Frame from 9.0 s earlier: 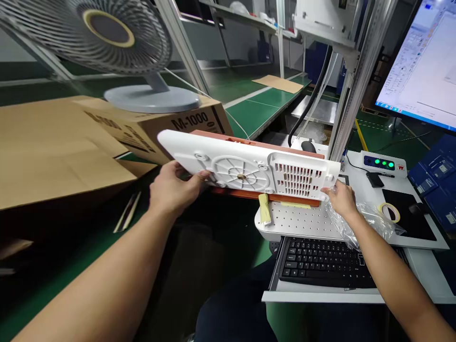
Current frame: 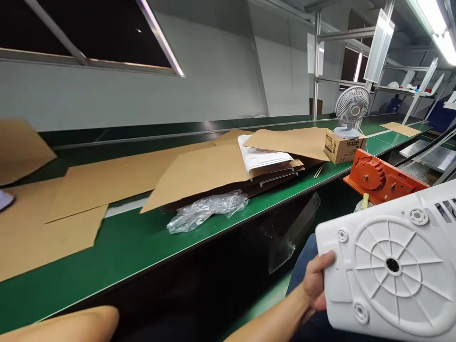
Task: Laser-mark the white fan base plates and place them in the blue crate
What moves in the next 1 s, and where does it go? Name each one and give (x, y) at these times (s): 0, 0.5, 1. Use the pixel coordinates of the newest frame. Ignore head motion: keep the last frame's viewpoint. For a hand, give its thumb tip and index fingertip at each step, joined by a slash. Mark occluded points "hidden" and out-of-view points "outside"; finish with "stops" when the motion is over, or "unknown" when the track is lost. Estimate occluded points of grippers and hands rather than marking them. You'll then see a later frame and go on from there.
white fan base plate: (406, 261) (397, 278) (359, 222)
left hand: (334, 256)/(360, 253) (350, 308)/(368, 284) (279, 293)/(317, 262)

